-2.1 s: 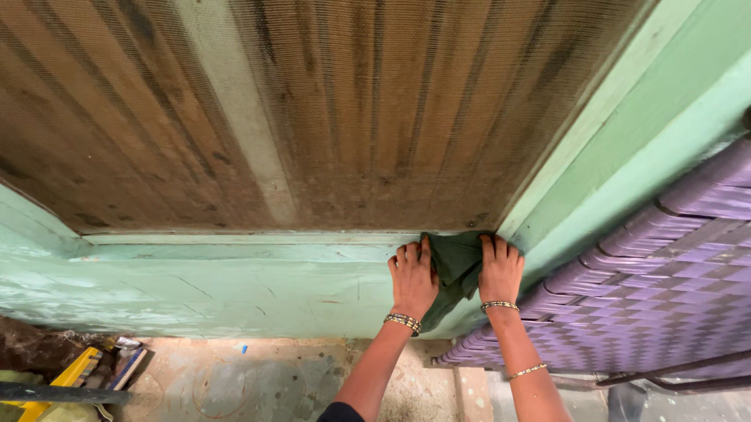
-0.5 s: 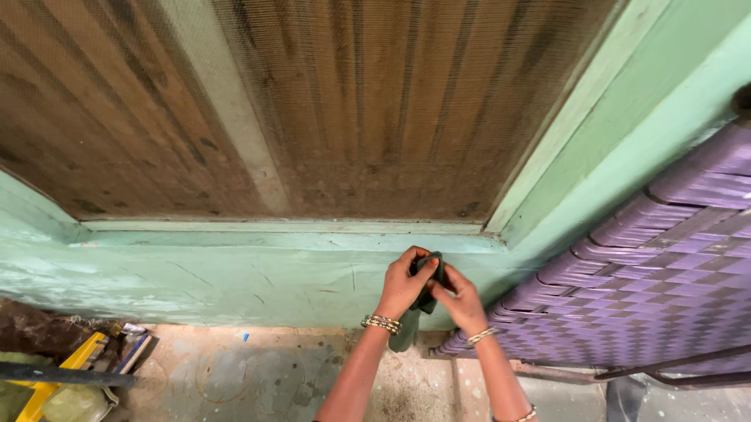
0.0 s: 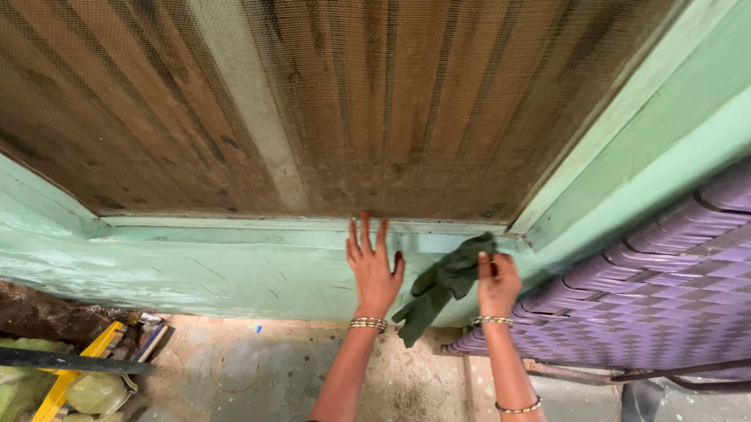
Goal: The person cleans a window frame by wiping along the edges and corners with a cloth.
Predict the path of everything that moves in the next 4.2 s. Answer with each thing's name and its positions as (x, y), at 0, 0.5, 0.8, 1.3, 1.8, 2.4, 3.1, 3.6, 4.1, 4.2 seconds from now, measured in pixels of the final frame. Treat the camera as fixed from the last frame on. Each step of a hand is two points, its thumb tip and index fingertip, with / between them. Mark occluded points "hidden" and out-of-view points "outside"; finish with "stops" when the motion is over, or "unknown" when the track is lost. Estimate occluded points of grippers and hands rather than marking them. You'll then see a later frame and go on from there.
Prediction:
dark green cloth: (448, 279) (452, 243) (447, 245) (417, 249) (410, 260) (466, 278) (425, 263) (402, 271) (393, 276) (392, 276)
left hand: (402, 253)/(389, 223) (398, 256)/(383, 219) (391, 268)/(385, 224) (380, 258)/(376, 229) (374, 262)/(382, 222) (379, 264)/(371, 224) (334, 258)/(294, 219) (333, 265)/(297, 221) stops
right hand: (482, 254)/(487, 255) (461, 239)/(461, 224) (436, 232)/(438, 226) (376, 237)/(376, 223) (412, 239)/(415, 221) (479, 241)/(474, 222) (435, 241)/(435, 224) (406, 241)/(404, 227) (399, 240)/(394, 228) (399, 240)/(394, 228)

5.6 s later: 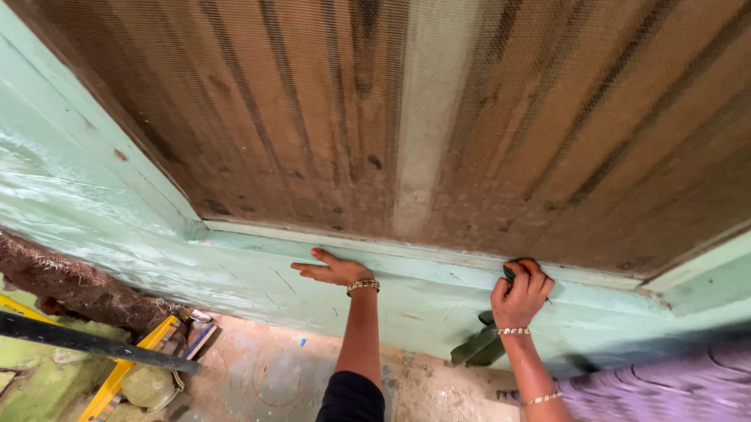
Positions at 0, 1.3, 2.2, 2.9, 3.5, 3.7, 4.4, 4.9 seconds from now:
dark green cloth: (490, 324) (441, 315) (404, 296) (516, 305) (425, 286) (388, 308) (484, 330) (502, 329)
left hand: (309, 251)/(291, 266) (296, 237)/(272, 235) (296, 234)/(272, 230) (292, 244)/(266, 232) stops
right hand: (510, 278)/(507, 264) (433, 266)/(424, 257) (418, 264)/(409, 251) (524, 304)/(519, 284) (388, 275)/(383, 265) (394, 283)/(382, 267) (499, 299)/(488, 279) (518, 304)/(515, 282)

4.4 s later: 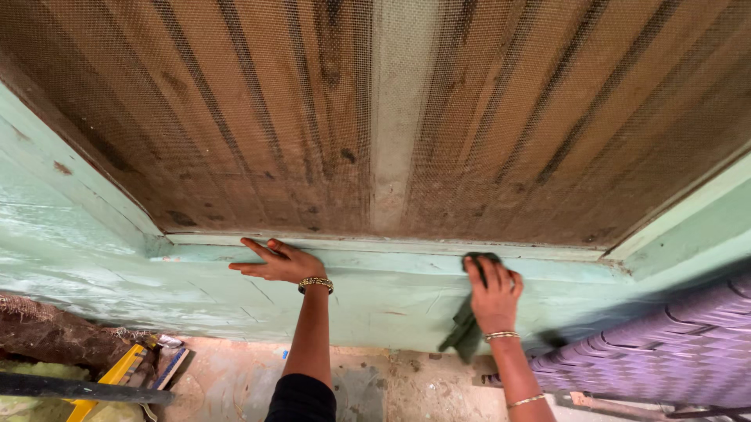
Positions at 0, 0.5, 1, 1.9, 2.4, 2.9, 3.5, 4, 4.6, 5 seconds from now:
dark green cloth: (471, 309) (487, 306) (377, 304) (391, 306) (369, 297) (380, 309) (342, 281) (291, 272) (319, 266) (318, 241)
left hand: (266, 246)/(239, 239) (268, 244)/(241, 240) (273, 238)/(245, 237) (281, 239)/(253, 235) (280, 238)/(254, 234) (283, 244)/(255, 240) (305, 267)/(281, 255) (282, 268)/(286, 268) (319, 240)/(305, 228) (320, 250)/(316, 230)
right hand: (481, 278)/(469, 260) (499, 281)/(494, 259) (372, 273)/(365, 260) (374, 271)/(367, 260) (373, 270)/(366, 260) (379, 270)/(369, 260) (353, 259)/(356, 250) (358, 248)/(353, 236) (359, 234)/(381, 216) (348, 255)/(343, 229)

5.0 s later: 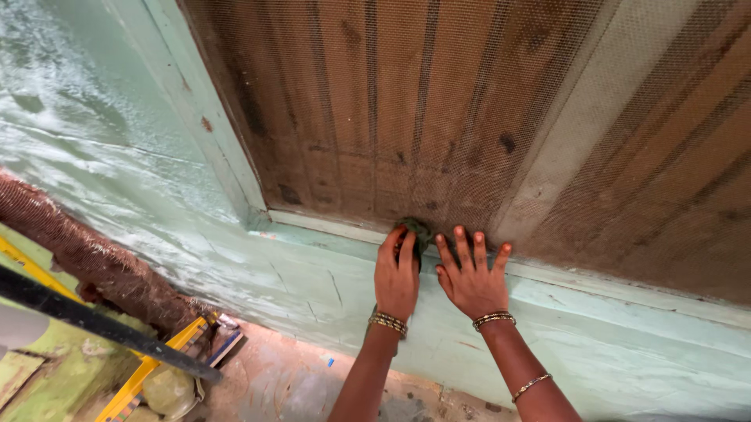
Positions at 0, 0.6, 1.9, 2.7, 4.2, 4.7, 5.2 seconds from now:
dark green cloth: (413, 244) (399, 277) (350, 243) (402, 296) (358, 288) (378, 284) (324, 263)
left hand: (413, 255)/(414, 232) (398, 261)/(407, 239) (342, 247)/(347, 219) (413, 257)/(404, 238) (361, 245)/(363, 221) (371, 247)/(383, 229) (317, 238)/(321, 221)
right hand: (438, 267)/(439, 237) (444, 265)/(442, 236) (446, 257)/(442, 228) stops

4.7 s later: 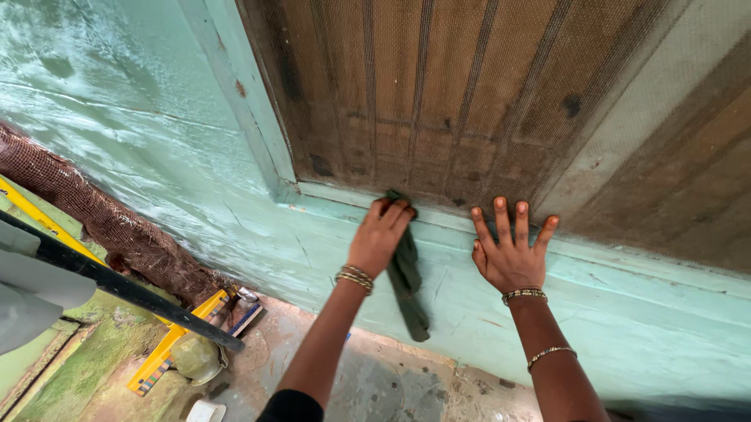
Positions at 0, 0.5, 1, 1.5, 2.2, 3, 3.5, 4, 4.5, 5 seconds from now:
dark green cloth: (405, 265) (349, 244) (383, 240) (441, 292) (391, 277) (318, 258) (330, 271) (334, 277) (344, 264) (386, 288)
left hand: (397, 228)/(410, 209) (342, 219)/(346, 202) (394, 211)/(388, 204) (468, 236)/(464, 223) (390, 234)/(400, 217) (299, 203)/(298, 195) (320, 208)/(313, 207) (327, 207)/(323, 207) (377, 219)/(374, 219) (389, 236)/(389, 225)

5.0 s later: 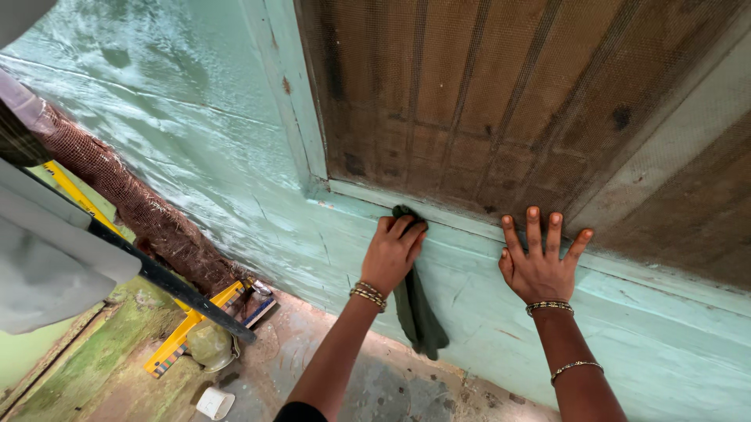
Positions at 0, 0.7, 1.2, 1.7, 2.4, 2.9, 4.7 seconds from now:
dark green cloth: (413, 287) (384, 292) (467, 310) (520, 323) (475, 267) (441, 170) (289, 43)
left hand: (420, 236)/(421, 225) (430, 253)/(431, 239) (468, 246)/(464, 242) (510, 244)/(504, 239) (460, 173)/(462, 167) (389, 125)/(402, 133) outside
right hand: (506, 249)/(505, 216) (506, 260)/(508, 229) (506, 262)/(507, 230) (520, 281)/(511, 252) (521, 267)/(519, 251) (407, 176)/(468, 125) outside

